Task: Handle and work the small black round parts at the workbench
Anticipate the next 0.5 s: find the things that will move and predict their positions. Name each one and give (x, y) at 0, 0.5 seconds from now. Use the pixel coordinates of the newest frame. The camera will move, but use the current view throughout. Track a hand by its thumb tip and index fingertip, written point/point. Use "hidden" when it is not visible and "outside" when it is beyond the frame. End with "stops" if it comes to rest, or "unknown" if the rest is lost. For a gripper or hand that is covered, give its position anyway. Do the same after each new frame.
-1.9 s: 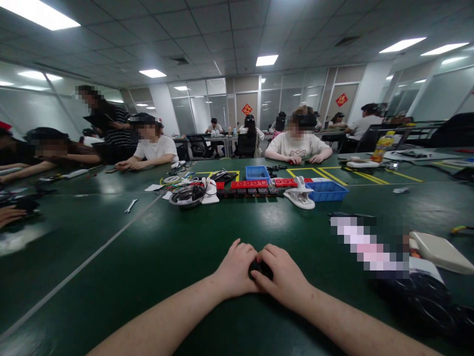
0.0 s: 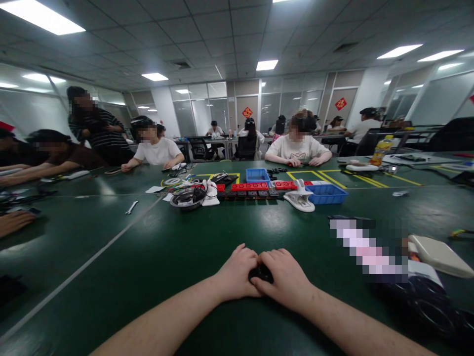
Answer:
black round plastic housing: (254, 273) (247, 253)
black round plastic ring: (264, 273) (268, 249)
left hand: (264, 293)/(263, 273) (255, 262)/(250, 252)
right hand: (256, 280)/(260, 270) (268, 255)/(267, 251)

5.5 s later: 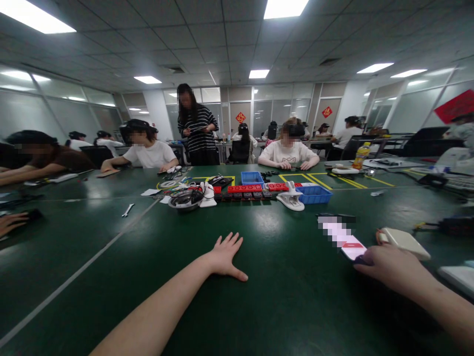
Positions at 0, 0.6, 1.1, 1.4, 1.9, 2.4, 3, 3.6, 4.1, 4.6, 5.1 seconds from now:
black round plastic assembly: (364, 260) (241, 281) (240, 241) (242, 243) (241, 248) (244, 244) (243, 243) (240, 247) (249, 244) (248, 246) (241, 250)
left hand: (247, 281)/(244, 237) (242, 264)/(244, 239) (247, 256)/(243, 239) (245, 252)/(242, 243) (245, 259)/(245, 249) (248, 260)/(248, 241) (247, 254)/(245, 245) (248, 259)/(248, 248) (254, 263)/(248, 242) (250, 260)/(251, 243) (248, 265)/(251, 250)
right hand: (357, 261)/(369, 265) (234, 293)/(241, 286) (239, 236)/(242, 234) (237, 239)/(240, 237) (250, 251)/(238, 254) (242, 237)/(238, 227) (240, 238)/(245, 236) (251, 250)/(246, 255) (241, 246)/(249, 236) (246, 245)/(242, 239) (253, 252)/(250, 262)

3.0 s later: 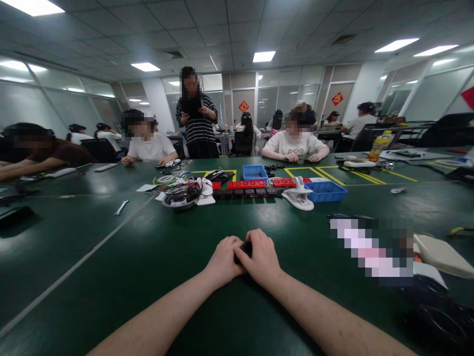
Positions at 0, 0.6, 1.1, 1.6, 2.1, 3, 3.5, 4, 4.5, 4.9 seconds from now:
black round plastic assembly: (244, 252) (240, 257) (251, 254) (249, 256) (240, 262) (249, 258) (241, 265) (250, 265) (250, 258) (249, 260)
left hand: (247, 265)/(246, 253) (248, 271)/(249, 257) (256, 277)/(249, 250) (251, 272)/(252, 251) (248, 279)/(253, 260) (251, 275)/(254, 252) (249, 285)/(255, 271) (256, 293)/(260, 251) (255, 275)/(248, 260) (250, 277)/(251, 259)
right hand: (239, 247)/(246, 244) (252, 264)/(246, 271) (241, 256)/(250, 244) (246, 256)/(242, 249) (255, 268)/(251, 282) (244, 258)/(246, 252) (251, 278)/(247, 292) (242, 270)/(241, 253) (244, 257)/(250, 251) (248, 259)/(246, 255)

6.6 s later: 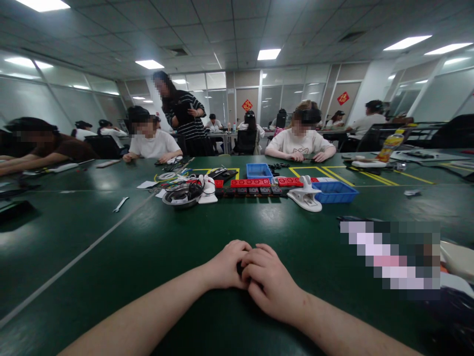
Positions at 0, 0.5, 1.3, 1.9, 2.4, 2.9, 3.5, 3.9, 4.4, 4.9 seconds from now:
black round plastic assembly: (243, 269) (253, 270) (254, 265) (243, 269) (253, 267) (254, 267) (246, 278) (254, 267) (254, 265) (244, 274)
left hand: (252, 285)/(254, 270) (255, 290)/(260, 253) (257, 287)/(259, 258) (249, 288)/(261, 263) (262, 292)/(261, 255) (259, 286)/(258, 261) (253, 295)/(263, 269) (261, 298)/(261, 255) (258, 286)/(257, 262) (253, 295)/(258, 276)
right hand: (254, 279)/(243, 284) (250, 278)/(243, 258) (248, 265)/(250, 259) (254, 286)/(244, 294) (246, 266)/(248, 256) (248, 267)/(249, 262) (256, 290)/(242, 292) (245, 271)/(247, 255) (250, 265)/(251, 259) (259, 291)/(250, 296)

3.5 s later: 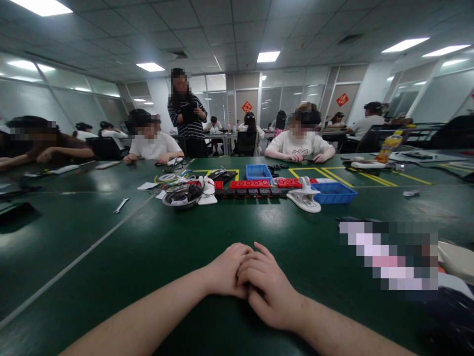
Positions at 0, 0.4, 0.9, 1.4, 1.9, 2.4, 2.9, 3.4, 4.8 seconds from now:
black round plastic assembly: (245, 278) (253, 268) (253, 265) (243, 274) (250, 278) (253, 264) (251, 270) (251, 279) (249, 276)
left hand: (252, 295)/(262, 269) (260, 298)/(260, 255) (258, 287)/(256, 263) (252, 295)/(257, 277) (255, 297)/(266, 266) (260, 281)/(252, 269) (253, 286)/(252, 273) (258, 300)/(264, 268) (254, 296)/(264, 268)
right hand: (255, 290)/(241, 291) (244, 271)/(246, 255) (249, 265)/(250, 259) (257, 291)/(249, 296) (248, 284)/(239, 272) (246, 263)/(253, 253) (255, 272)/(247, 269) (250, 284)/(241, 275) (249, 280)/(242, 273)

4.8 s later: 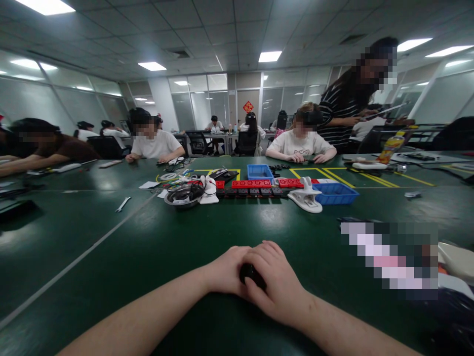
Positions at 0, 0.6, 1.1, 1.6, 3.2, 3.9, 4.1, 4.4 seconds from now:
left hand: (256, 295)/(265, 268) (259, 290)/(257, 269) (253, 289)/(257, 276) (256, 296)/(265, 269) unknown
right hand: (252, 279)/(244, 272) (248, 271)/(253, 267) (258, 287)/(248, 288) (253, 283)/(243, 277) (250, 280)/(248, 267) (249, 268)/(254, 261) (250, 270)/(253, 264) (259, 288)/(247, 290)

